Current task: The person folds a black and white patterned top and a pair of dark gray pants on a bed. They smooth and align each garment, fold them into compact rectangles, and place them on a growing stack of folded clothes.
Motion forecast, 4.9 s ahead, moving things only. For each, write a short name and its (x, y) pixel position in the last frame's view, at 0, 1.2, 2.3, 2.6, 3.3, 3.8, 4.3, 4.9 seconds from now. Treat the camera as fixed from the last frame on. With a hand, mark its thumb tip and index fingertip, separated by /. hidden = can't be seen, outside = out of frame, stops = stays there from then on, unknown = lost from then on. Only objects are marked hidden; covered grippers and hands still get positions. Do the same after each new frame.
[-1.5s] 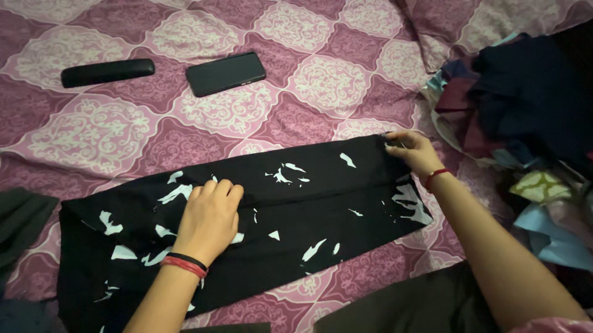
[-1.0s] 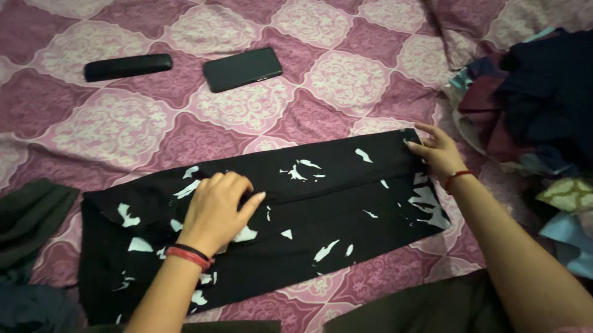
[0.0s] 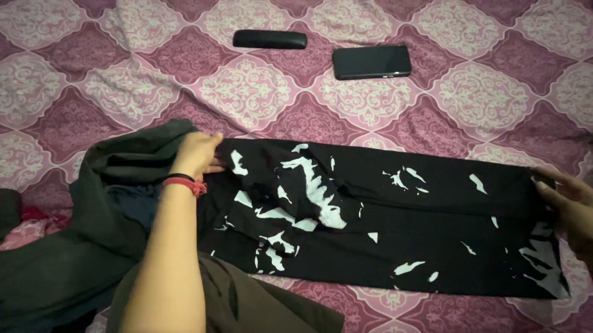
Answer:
black and white patterned top: (371, 217) (376, 221) (392, 215) (393, 216) (391, 215) (374, 208) (373, 203) (359, 202)
left hand: (222, 132)/(222, 144) (237, 140)/(225, 137) (236, 119)/(222, 133) (243, 128)/(228, 132) (239, 118)/(230, 111) (315, 158)/(304, 134) (318, 174)/(310, 145) (384, 272)/(392, 267)
right hand: (540, 187)/(536, 171) (523, 185)/(536, 178) (577, 185)/outside (577, 180)/outside (586, 179)/outside (536, 192)/(540, 171) (565, 242)/(578, 216) (534, 256)/(555, 251)

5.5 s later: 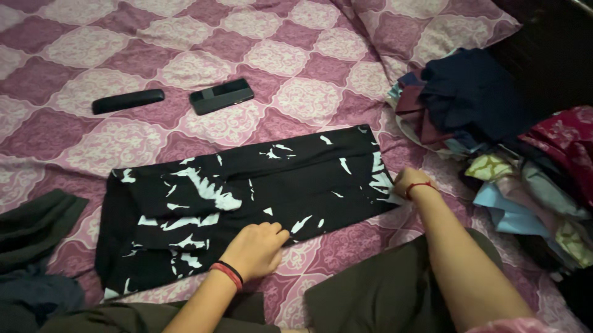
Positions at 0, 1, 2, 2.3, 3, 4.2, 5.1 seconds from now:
black and white patterned top: (252, 203) (257, 206) (252, 197) (249, 195) (232, 190) (235, 195) (260, 198)
left hand: (280, 251)/(280, 242) (269, 201)/(255, 177) (157, 206)/(154, 195) (167, 193)/(158, 184) (169, 187)/(159, 181) (155, 189)/(137, 170) (172, 190)/(136, 170)
right hand: (395, 191)/(397, 184) (376, 170)/(376, 150) (348, 174)/(345, 158) (286, 184)/(282, 166) (222, 173)/(220, 153) (206, 177)/(196, 156) (386, 160)/(404, 156)

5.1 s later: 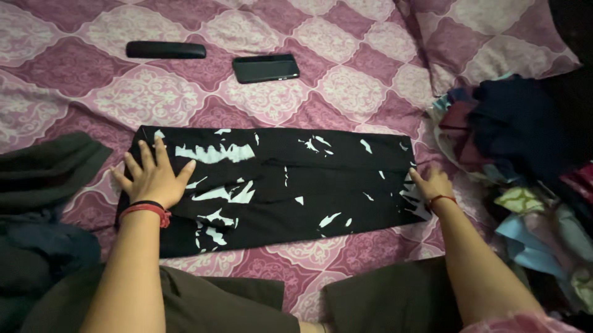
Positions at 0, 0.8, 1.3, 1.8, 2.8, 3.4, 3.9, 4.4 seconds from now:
black and white patterned top: (280, 188) (244, 185) (243, 184) (257, 187) (270, 190) (280, 190) (298, 192) (348, 206)
left hand: (194, 164)/(157, 135) (191, 160)/(152, 127) (191, 163)/(158, 130) (264, 197)/(259, 164) (322, 236)/(330, 215) (367, 228)/(371, 216) (393, 231)/(398, 222) (450, 247)/(455, 234)
right hand: (411, 173)/(428, 172) (329, 155)/(334, 149) (306, 177)/(309, 171) (378, 194)/(377, 177) (355, 184)/(356, 162) (347, 177)/(344, 154) (381, 163)/(369, 144) (449, 165)/(440, 150)

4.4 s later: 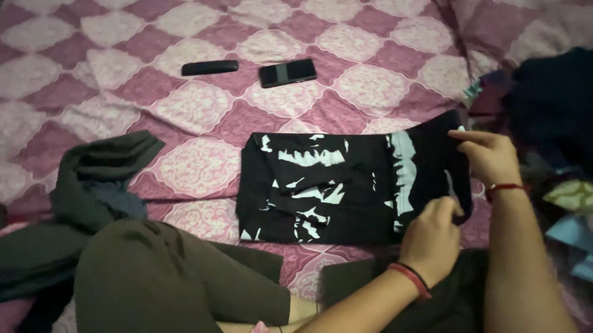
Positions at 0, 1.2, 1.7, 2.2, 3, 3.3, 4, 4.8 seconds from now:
black and white patterned top: (352, 188) (292, 172) (290, 179) (294, 180) (337, 202) (329, 132) (304, 173) (312, 161)
left hand: (450, 225)/(454, 211) (252, 210)/(246, 210) (249, 210)/(230, 206) (251, 216)/(237, 203) (256, 166)/(253, 159) (245, 146)/(242, 137) (254, 199)/(240, 200) (268, 177)/(267, 175)
right hand: (464, 147)/(455, 133) (242, 164)/(250, 145) (261, 140)/(247, 118) (262, 138)/(262, 127) (407, 159)/(402, 144) (405, 146)/(412, 134) (353, 193)/(365, 181) (358, 180)/(355, 177)

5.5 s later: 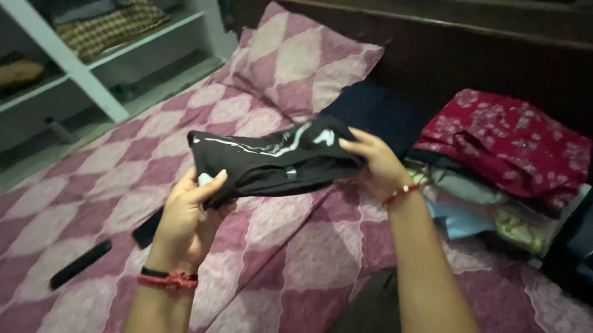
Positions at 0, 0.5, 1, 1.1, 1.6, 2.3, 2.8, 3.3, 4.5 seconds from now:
black and white patterned top: (276, 159) (344, 97) (357, 128) (358, 127) (357, 123) (379, 114) stops
left hand: (222, 172)/(223, 159) (302, 73)/(300, 61) (314, 115)/(306, 111) (317, 110)/(309, 103) (341, 153)/(326, 121) (216, 286)/(197, 245) outside/(110, 326) outside outside
right hand: (342, 141)/(329, 131) (398, 119)/(401, 107) (384, 132)/(389, 128) (384, 127)/(389, 127) (358, 124)/(369, 102) (249, 215)/(242, 194) (174, 306)/(160, 285) outside outside

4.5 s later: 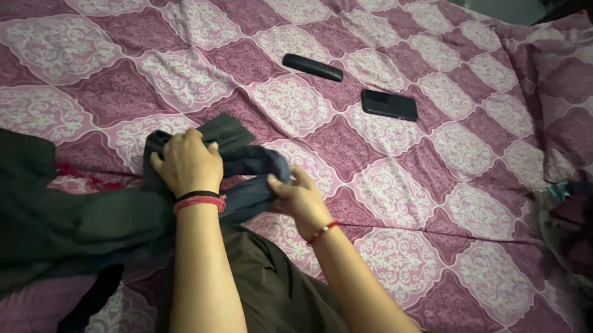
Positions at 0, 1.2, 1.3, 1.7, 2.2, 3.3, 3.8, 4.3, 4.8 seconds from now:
dark blue-gray pants: (252, 185) (367, 204) (357, 210) (363, 233) (378, 213) (532, 286) outside (473, 252) (460, 247)
dark green garment: (107, 217) (136, 191) (133, 191) (146, 188) (193, 191) (250, 175) stops
left hand: (213, 146)/(198, 139) (237, 150)/(225, 135) (240, 151)/(230, 134) (289, 174)/(270, 166) (290, 170)/(293, 160) (405, 265)/(411, 254) (480, 181)/(481, 175) (353, 210)/(339, 207) (356, 200)/(342, 194)
right hand: (273, 179)/(275, 173) (561, 194)/(589, 199) (517, 199)/(547, 196) (303, 227)/(297, 197) (431, 203)/(428, 175) outside outside (530, 269)/(541, 254) (516, 265)/(519, 252)

